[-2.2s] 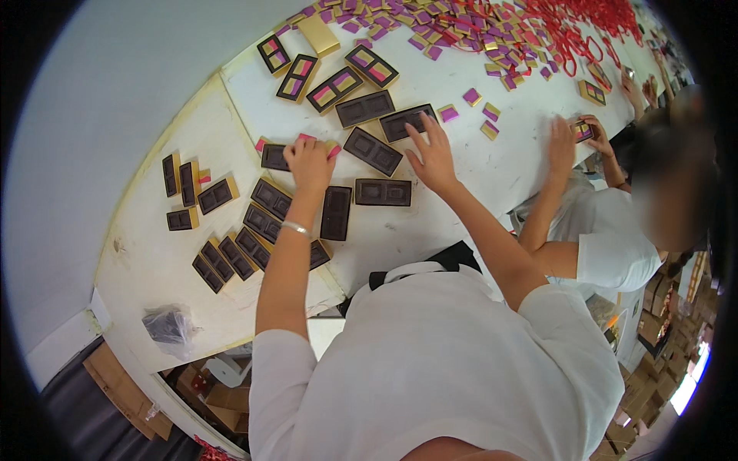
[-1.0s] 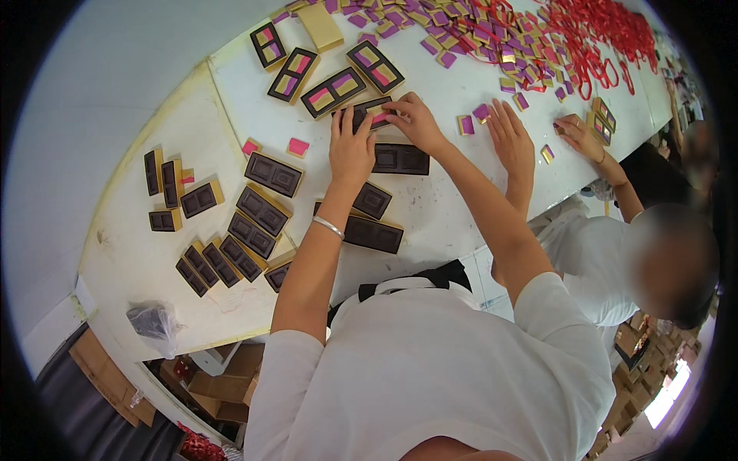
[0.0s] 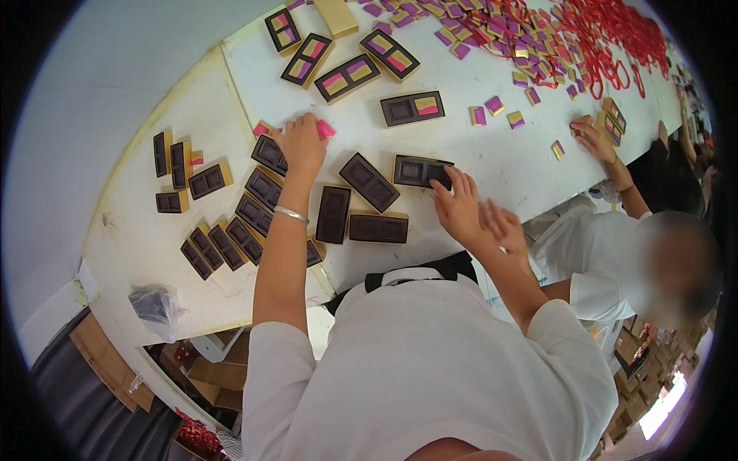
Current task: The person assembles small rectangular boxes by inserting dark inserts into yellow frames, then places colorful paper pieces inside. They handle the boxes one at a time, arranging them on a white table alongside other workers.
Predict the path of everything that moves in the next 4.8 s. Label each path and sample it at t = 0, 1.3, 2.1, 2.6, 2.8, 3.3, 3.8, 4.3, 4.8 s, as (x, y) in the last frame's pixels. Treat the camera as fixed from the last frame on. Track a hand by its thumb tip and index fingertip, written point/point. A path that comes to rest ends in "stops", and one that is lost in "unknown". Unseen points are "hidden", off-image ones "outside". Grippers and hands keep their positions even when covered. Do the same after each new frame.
filled gold box: (283, 31) (283, 31) (283, 31) (367, 33) (410, 47) stops
filled gold box: (307, 60) (436, 54) (464, 50) stops
filled gold box: (347, 78) (454, 80) (478, 74) stops
filled gold box: (390, 54) (475, 50) (511, 65) stops
gold box with dark insert: (423, 173) (478, 134) stops
gold box with dark insert: (369, 181) (369, 181) (369, 181) (369, 181) (369, 181) (413, 178) (400, 175) stops
pink and gold piece: (324, 129) hidden (494, 84) (422, 177) (467, 173) (504, 133) (496, 128) (490, 134) (486, 139)
left hand: (326, 138)/(317, 124) (449, 107)/(438, 61) (409, 8)/(405, 5) (370, 66)/(358, 39) (437, 112)/(419, 71) (405, 197)/(403, 159) (455, 182)/(457, 150) (459, 171)/(469, 145) (461, 169)/(466, 142)
right hand: (439, 196)/(435, 180) (468, 81)/(474, 62) (487, 95)/(500, 77) (418, 192)/(422, 165) (451, 184)/(461, 161) (492, 136)/(494, 131) (492, 125)/(499, 117) (487, 130)/(487, 123) (505, 119)/(514, 113)

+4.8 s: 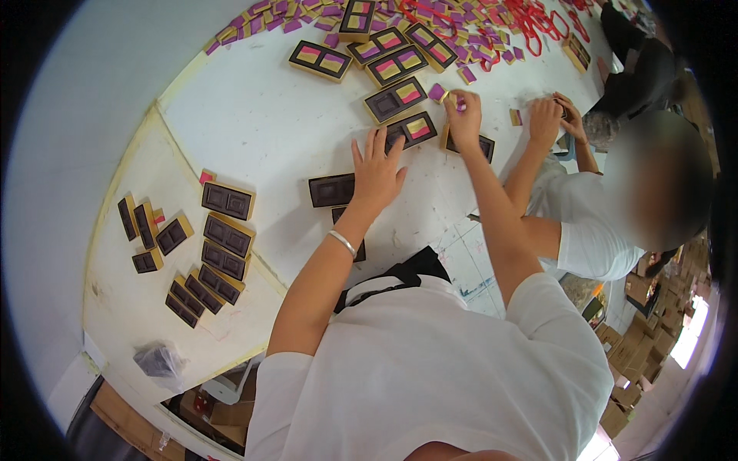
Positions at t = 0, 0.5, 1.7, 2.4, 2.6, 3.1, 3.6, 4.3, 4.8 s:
gold box with dark insert: (337, 190) (337, 190) (337, 190) (337, 190) (341, 187) (339, 191) (339, 191) (349, 179) (328, 192)
purple and gold piece: (454, 100) (409, 100) (380, 101) stops
purple and gold piece: hidden hidden (453, 99) (462, 98) (458, 93) (382, 151) (402, 133) (391, 136) (387, 137)
left hand: (403, 166)/(401, 138) (383, 131)/(371, 118) (376, 134)/(370, 108) (368, 168)/(348, 136) (370, 187)/(346, 154) (388, 149)/(388, 140) (357, 156)/(344, 141) (349, 198)/(326, 168) (298, 226)/(263, 215)
right hand: (439, 102)/(447, 94) (430, 88)/(404, 83) (382, 110)/(388, 102) (449, 95)/(464, 86) (450, 97)/(464, 86) (392, 161)/(391, 145) (408, 143)/(406, 129) (403, 134)/(396, 129) (327, 184)/(318, 162)

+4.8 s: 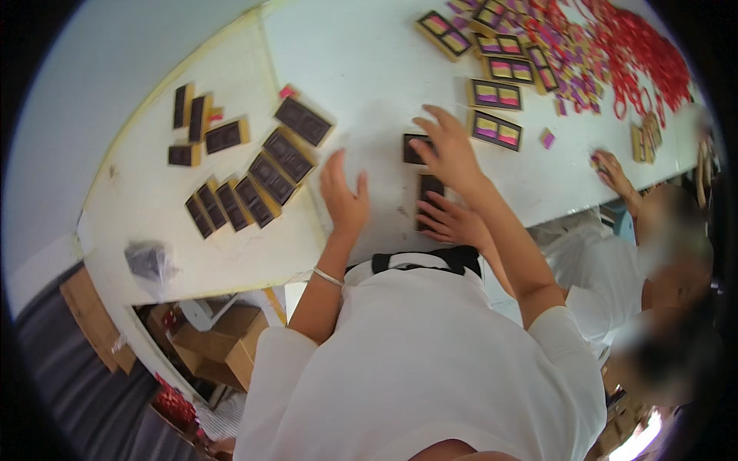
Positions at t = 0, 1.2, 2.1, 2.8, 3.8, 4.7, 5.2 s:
gold box with dark insert: (424, 149) (455, 159) (455, 159) (455, 159) hidden hidden hidden
gold box with dark insert: (226, 136) (226, 136) (279, 216) (284, 224) stops
gold box with dark insert: (198, 118) (198, 119) (288, 173) (287, 174) (287, 174) (286, 170) (293, 168)
gold box with dark insert: (182, 106) (169, 114) (268, 137) (269, 136) stops
gold box with dark insert: (183, 154) (181, 158) (236, 179) stops
pink and gold piece: (288, 92) (288, 92) (283, 121) (280, 124) (287, 135) (283, 127) (283, 127)
pink and gold piece: (217, 114) (217, 114) (303, 186) (309, 186) (309, 186) (313, 181) (291, 174)
left hand: (364, 174)/(333, 150) (213, 120)/(187, 115) (296, 186)/(285, 158) (289, 143)/(274, 126) (279, 144)/(268, 125) (288, 190)/(278, 177) (294, 193)/(276, 169)
right hand: (414, 144)/(415, 121) (338, 94)/(338, 68) (301, 128)/(292, 106) (295, 124)/(292, 116) (295, 140)/(300, 129) (324, 192)/(318, 174) (297, 172)/(319, 160)

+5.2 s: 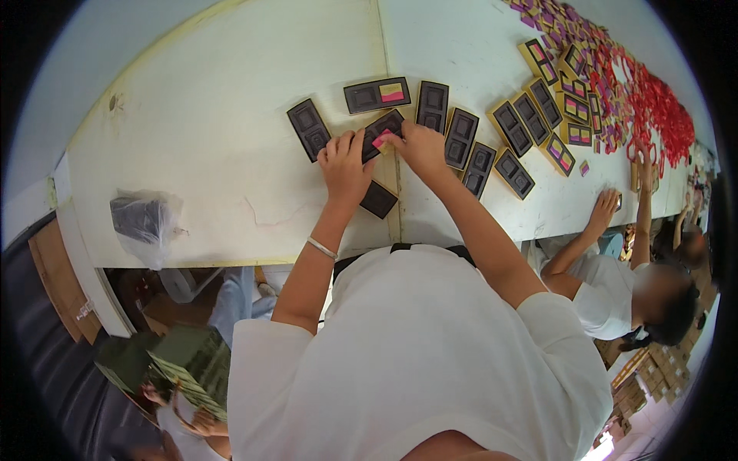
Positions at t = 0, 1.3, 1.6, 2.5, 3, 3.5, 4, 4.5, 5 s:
gold box with dark insert: (432, 108) (432, 108) (432, 108) (432, 108) (456, 93) (443, 99) (432, 104) stops
pink and gold piece: (383, 139) (401, 148) (412, 127) (384, 130) (392, 128) stops
bunch of purple and gold pieces: hidden hidden hidden hidden hidden hidden (513, 7) (512, 61) (373, 203)
left hand: (372, 160)/(363, 130) (398, 131)/(402, 127) (396, 138)/(382, 114) (370, 155)/(368, 129) (453, 111)/(447, 94) outside outside (505, 29)/(533, 43) (372, 155)/(394, 164)
right hand: (383, 139)/(407, 133) (413, 151)/(405, 137) (412, 129)/(408, 117) (395, 133)/(390, 128) (513, 94)/(516, 86) outside (506, 8)/(507, 0) (490, 71)/(499, 49) (422, 158)/(425, 132)

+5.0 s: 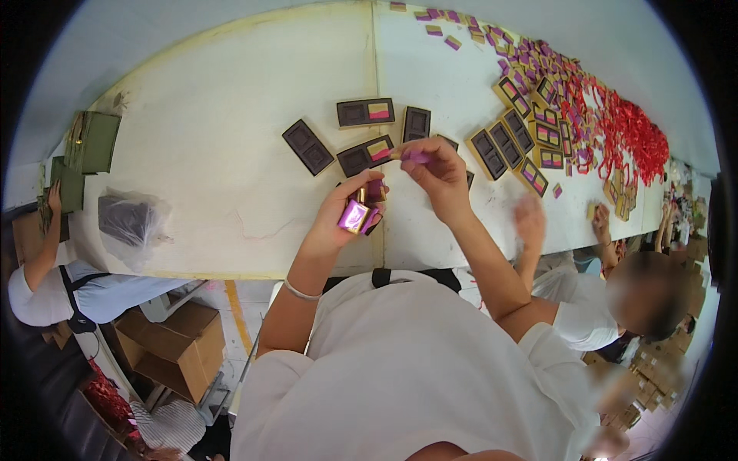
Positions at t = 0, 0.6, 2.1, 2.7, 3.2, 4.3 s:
gold box with dark insert: (367, 156) (367, 156) (367, 156) (364, 156) (360, 160) (540, 199)
gold box with dark insert: (308, 146) (308, 146) (308, 146) (308, 146) (308, 146) (363, 162)
bunch of purple and gold pieces: (360, 212) (326, 195) (330, 198) (332, 195) (322, 194) (349, 183)
purple and gold piece: (416, 156) (361, 164) (368, 116) stops
purple and gold piece: hidden hidden (349, 166) (352, 158) (350, 163) (534, 197)
left hand: (361, 167)/(380, 177) (348, 157)/(353, 166) (343, 167)/(348, 174) (344, 180)/(338, 163) (335, 172)/(332, 159) (364, 177)/(344, 169)
right hand: (407, 166)/(411, 142) (369, 177)/(365, 158) (358, 185)/(360, 163) (365, 169)/(359, 165) (352, 160)/(351, 160) (493, 185)/(496, 169)

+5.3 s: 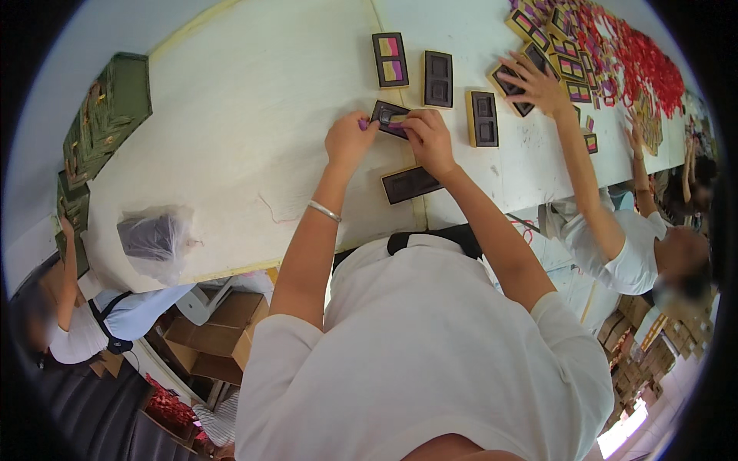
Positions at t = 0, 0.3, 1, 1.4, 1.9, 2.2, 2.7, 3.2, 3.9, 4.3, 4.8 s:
bunch of purple and gold pieces: (363, 123) (364, 141) (363, 169) (384, 211) (378, 225) (375, 231) (373, 213) (369, 204) (424, 185) hidden hidden
purple and gold piece: hidden hidden hidden (397, 188) (402, 204) (400, 226) (397, 192) (400, 188) hidden hidden hidden
purple and gold piece: hidden hidden hidden hidden hidden hidden hidden hidden (446, 152) (443, 98) (468, 62)
left hand: (378, 123)/(367, 126) (379, 138)/(366, 128) (363, 138)/(365, 132) (385, 180)/(385, 174) (393, 198)/(393, 202) (398, 205)/(398, 214) (387, 188)/(383, 174) (371, 170)/(371, 164) (442, 149)/(441, 154) (431, 92)/(432, 105) (443, 109)/(423, 83)
right hand: (408, 129)/(406, 124) (404, 139)/(401, 133) (395, 158)/(392, 146) (404, 188)/(398, 185) (413, 220)/(408, 202) (416, 233)/(408, 223) (403, 201)/(399, 192) (404, 187)/(404, 180) (451, 145)/(446, 137) (451, 108)/(444, 95) (480, 64)/(470, 58)

